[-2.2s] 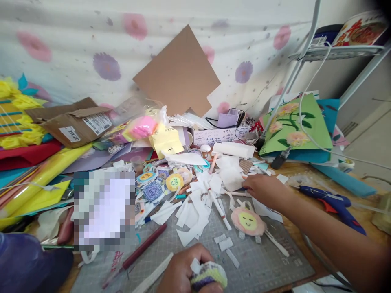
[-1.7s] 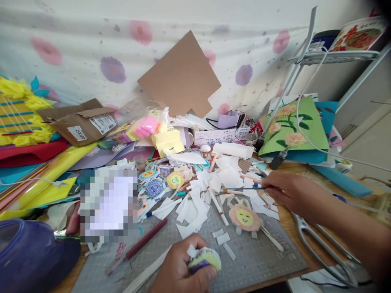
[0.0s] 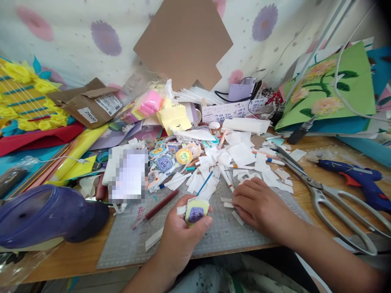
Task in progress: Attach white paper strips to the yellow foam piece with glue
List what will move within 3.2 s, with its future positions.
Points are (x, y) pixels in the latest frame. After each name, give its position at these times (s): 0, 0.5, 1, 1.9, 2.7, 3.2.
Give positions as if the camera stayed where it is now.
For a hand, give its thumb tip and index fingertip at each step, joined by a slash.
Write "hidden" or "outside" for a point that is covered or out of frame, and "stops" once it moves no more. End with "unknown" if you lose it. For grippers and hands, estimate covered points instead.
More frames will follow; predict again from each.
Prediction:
short white paper strip: (238, 217) (221, 219) (215, 215) (218, 211) (215, 214) (219, 215)
left hand: (211, 215)/(205, 208) (215, 217)/(207, 206) (218, 224)/(206, 207) (216, 219)/(205, 212) (215, 218)/(207, 213) (205, 216)/(201, 216)
right hand: (236, 203)/(238, 209) (233, 220)/(228, 226) (225, 222)/(217, 227) (225, 215)/(225, 225) (240, 210)/(238, 216) (230, 219)/(228, 226)

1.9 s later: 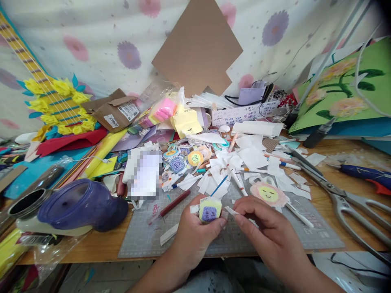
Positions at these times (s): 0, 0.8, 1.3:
left hand: (227, 219)/(217, 211) (227, 217)/(219, 212) (217, 215)/(212, 215)
right hand: (237, 215)/(237, 224) (252, 211)/(250, 216) (241, 220)/(240, 227)

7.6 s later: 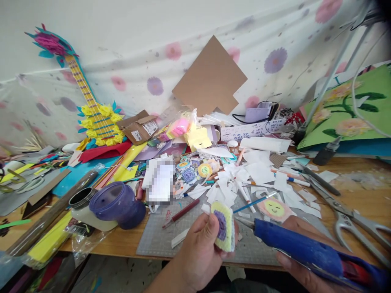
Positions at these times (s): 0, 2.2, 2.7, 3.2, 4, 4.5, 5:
yellow foam piece with purple center: (222, 226) (225, 216) (224, 218) (214, 207) (216, 207) stops
blue hot glue gun: (309, 252) (310, 269) (297, 262) (307, 259) (303, 261) (302, 266) (292, 267)
left hand: (214, 214)/(228, 228) (223, 208)/(222, 206) (222, 207)/(225, 203) (212, 201)/(213, 197) (217, 206)/(214, 207) (211, 201)/(212, 202) (214, 203)/(214, 208)
right hand: (275, 247)/(283, 259) (287, 260)/(281, 259) (291, 251)/(298, 270) (284, 255)/(284, 253) (275, 251)/(275, 259) (273, 260)/(273, 262) (272, 261)/(271, 260)

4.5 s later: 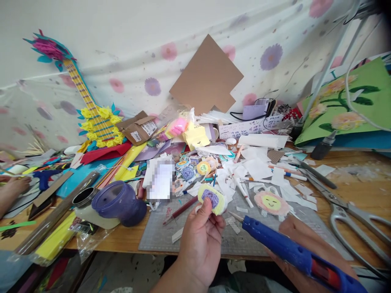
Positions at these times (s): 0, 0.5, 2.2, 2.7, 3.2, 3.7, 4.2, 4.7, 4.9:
yellow foam piece with purple center: (211, 199) (213, 200) hidden (223, 213) (217, 220) (223, 251) (219, 242) (227, 246) (230, 250)
thin blue paintbrush: (216, 178) (216, 178) (216, 178) (216, 178) (216, 178) (295, 209) (245, 221) (252, 219) (254, 214)
blue hot glue gun: (293, 254) (285, 255) outside outside outside stops
short white paper strip: (235, 228) (235, 228) (235, 228) (235, 228) (235, 228) (235, 228) (235, 228) (229, 217) (228, 212)
right hand: (268, 250)/(269, 252) (268, 251)/(267, 251) outside outside (315, 219)/(304, 205) (267, 205)/(258, 204) (244, 219)/(238, 222) (239, 214)/(243, 215) (236, 209)/(244, 209)

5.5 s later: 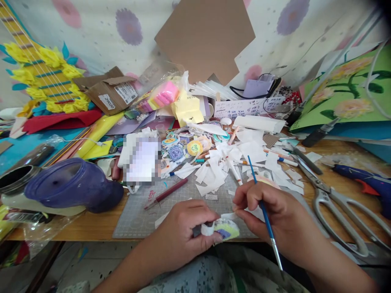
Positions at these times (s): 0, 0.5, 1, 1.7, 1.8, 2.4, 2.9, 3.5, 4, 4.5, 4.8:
yellow foam piece with purple center: (225, 230) (229, 235) (231, 238) (231, 244) (231, 243) (231, 240) (236, 243) (240, 243) (234, 241) (235, 236) (237, 239)
thin blue paintbrush: (265, 216) (276, 243) (336, 239) (329, 240) (326, 240) (304, 224) (365, 263) (359, 257) (323, 229) (364, 262) (355, 259)
short white paper strip: (228, 216) (231, 230) (231, 227) (236, 229) (238, 231) (238, 221) (238, 221) (248, 231) (239, 222) (240, 217) (245, 225)
left hand: (224, 236)/(218, 231) (218, 238)/(219, 243) (230, 245)/(230, 240) (230, 243)/(225, 250) (228, 241)/(225, 251) (243, 239)/(230, 242) (244, 246)/(231, 244) (244, 246)/(237, 245) (237, 236)/(231, 244) (236, 234)/(230, 239) (239, 239)/(236, 244)
right hand: (241, 209)/(256, 214) (248, 233)/(260, 240) (295, 234)/(275, 239) (269, 235)/(272, 255) (264, 234)/(270, 254) (265, 221)/(263, 241) (327, 262)/(299, 255) (288, 249)/(286, 259) (279, 227)/(269, 240) (337, 257)/(312, 247) (307, 250)/(290, 260)

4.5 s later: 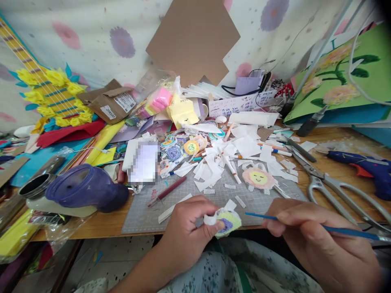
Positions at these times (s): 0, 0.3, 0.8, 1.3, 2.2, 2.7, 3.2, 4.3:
yellow foam piece with purple center: (227, 222) (228, 224) (227, 223) (226, 225) (176, 182) (188, 179) (202, 179) (203, 178)
thin blue paintbrush: (324, 228) (314, 225) (301, 205) (286, 219) (224, 203) (240, 203) (249, 207) (244, 212)
short white paper strip: (230, 205) (234, 211) (233, 212) (231, 210) hidden hidden hidden hidden
left hand: (227, 220)/(223, 226) (229, 224)/(229, 229) (228, 219)/(226, 231) (227, 223)/(225, 230) (176, 177)/(175, 178) (186, 176)/(185, 177) (197, 177)/(204, 173) (198, 176)/(207, 169)
right hand: (306, 228)/(285, 222) (278, 223)/(266, 234) (253, 207)/(256, 229) (243, 207)/(240, 207) (219, 192)/(214, 199) (218, 190)/(219, 193) (218, 193)/(222, 190) (216, 196)/(217, 204)

